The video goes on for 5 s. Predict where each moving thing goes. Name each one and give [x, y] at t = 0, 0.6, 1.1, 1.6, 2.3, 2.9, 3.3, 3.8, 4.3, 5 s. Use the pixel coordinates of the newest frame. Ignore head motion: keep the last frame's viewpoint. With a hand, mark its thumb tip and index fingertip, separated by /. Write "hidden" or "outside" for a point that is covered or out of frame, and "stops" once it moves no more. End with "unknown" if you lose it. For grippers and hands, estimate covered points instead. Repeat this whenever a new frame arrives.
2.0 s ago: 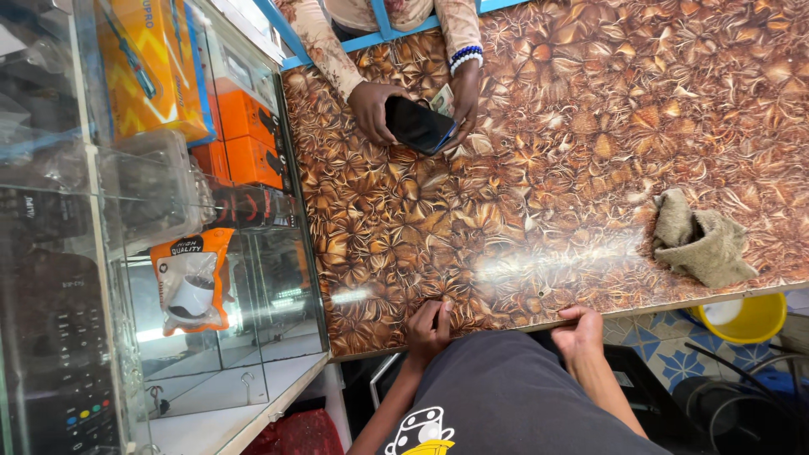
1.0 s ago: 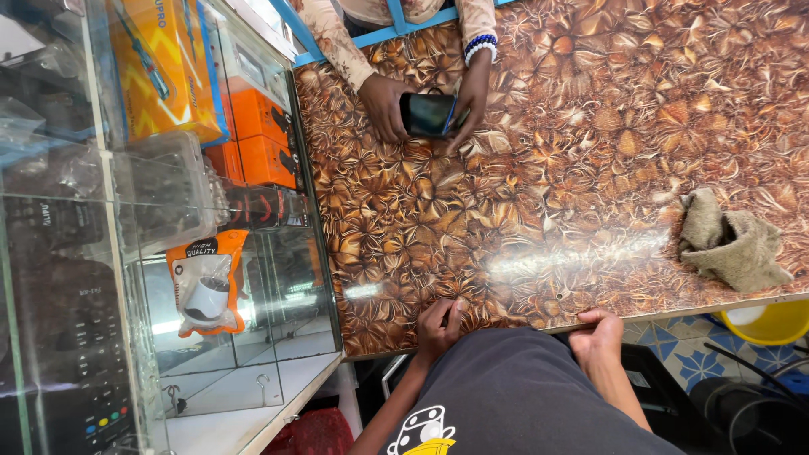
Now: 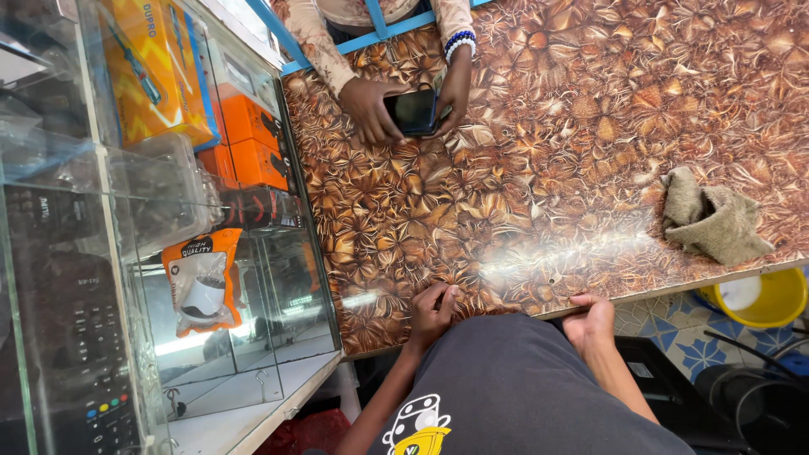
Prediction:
left hand: [456, 293]/[460, 304] [455, 286]/[465, 297] [436, 228]/[453, 235] [475, 244]/[485, 253] [481, 240]/[488, 254] stops
right hand: [575, 309]/[585, 298] [568, 305]/[561, 304] [571, 301]/[567, 311] [575, 303]/[599, 326] [576, 310]/[580, 299] [569, 308]/[575, 299] stops

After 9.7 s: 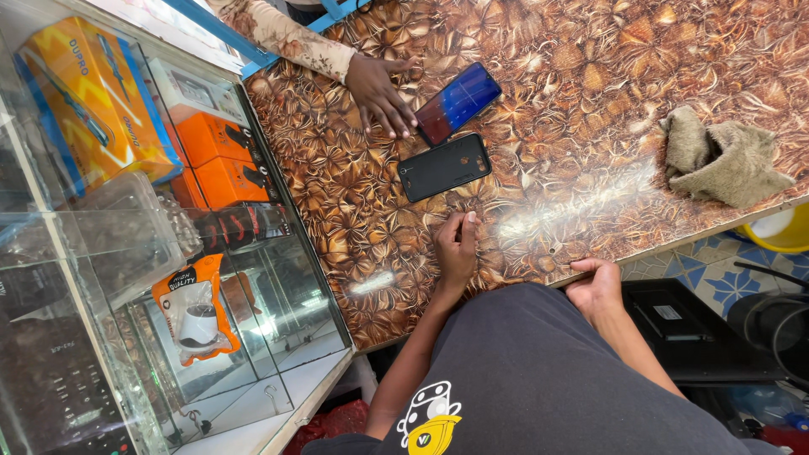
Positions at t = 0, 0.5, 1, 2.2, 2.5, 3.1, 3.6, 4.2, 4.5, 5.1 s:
left hand: [470, 220]/[481, 232] [470, 220]/[482, 232] [470, 219]/[481, 232] [467, 219]/[479, 229] [451, 179]/[455, 172] [476, 146]/[460, 114] [475, 144]/[457, 108] [463, 143]/[446, 118] [457, 148]/[441, 121] [450, 152]/[435, 131]

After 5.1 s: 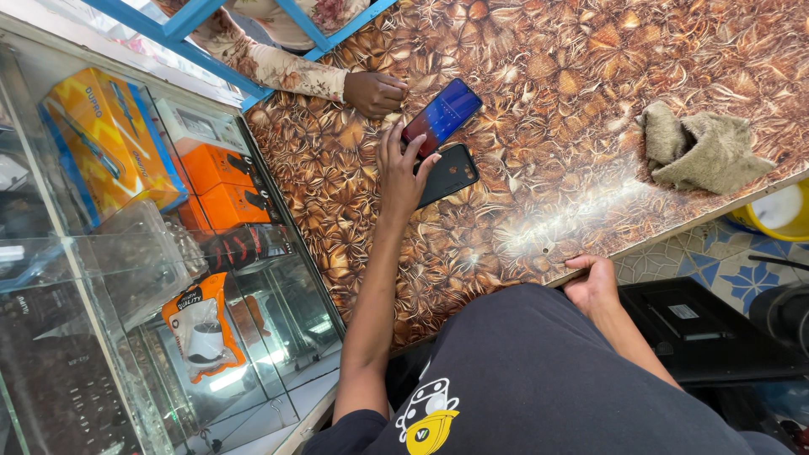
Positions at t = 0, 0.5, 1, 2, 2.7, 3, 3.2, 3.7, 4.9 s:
left hand: [438, 163]/[422, 144] [428, 159]/[403, 135] [440, 162]/[431, 145] [463, 158]/[446, 133] [458, 160]/[443, 137] [456, 164]/[438, 143] [451, 165]/[434, 146] [454, 146]/[432, 111] [450, 146]/[421, 110]

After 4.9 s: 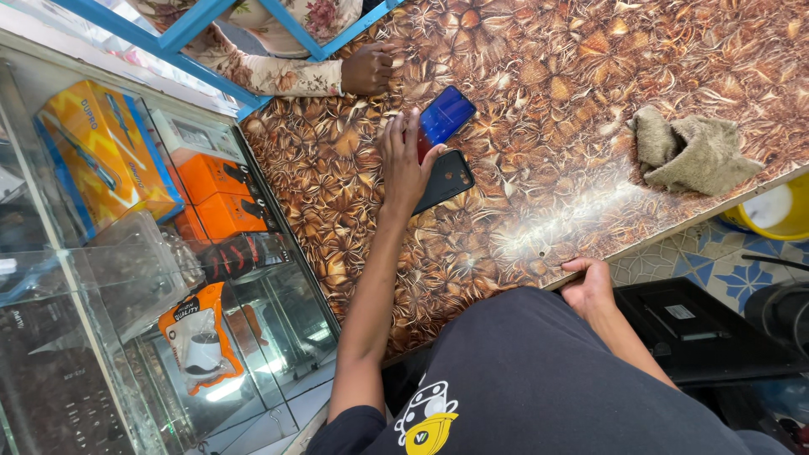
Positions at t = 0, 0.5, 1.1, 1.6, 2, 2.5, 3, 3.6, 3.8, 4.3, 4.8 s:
blue smartphone: [437, 124] [437, 124] [436, 126] [430, 128] [410, 164] [390, 244] [400, 240] [400, 241] [397, 236] [402, 230] [409, 248]
left hand: [445, 152]/[416, 117] [445, 157]/[421, 128] [441, 158]/[408, 125] [450, 156]/[414, 125] [439, 186]/[429, 160] [336, 249]/[418, 219] [340, 249]/[420, 191] [346, 243]/[430, 211] [352, 227]/[423, 205] [366, 218]/[418, 202] [360, 236]/[434, 204]
right hand: [566, 274]/[570, 259] [566, 274]/[569, 258] [569, 268]/[568, 255] [566, 260]/[568, 246] [570, 260]/[578, 247] [575, 269]/[585, 255] [580, 271]/[591, 259] [580, 274]/[598, 271] stops

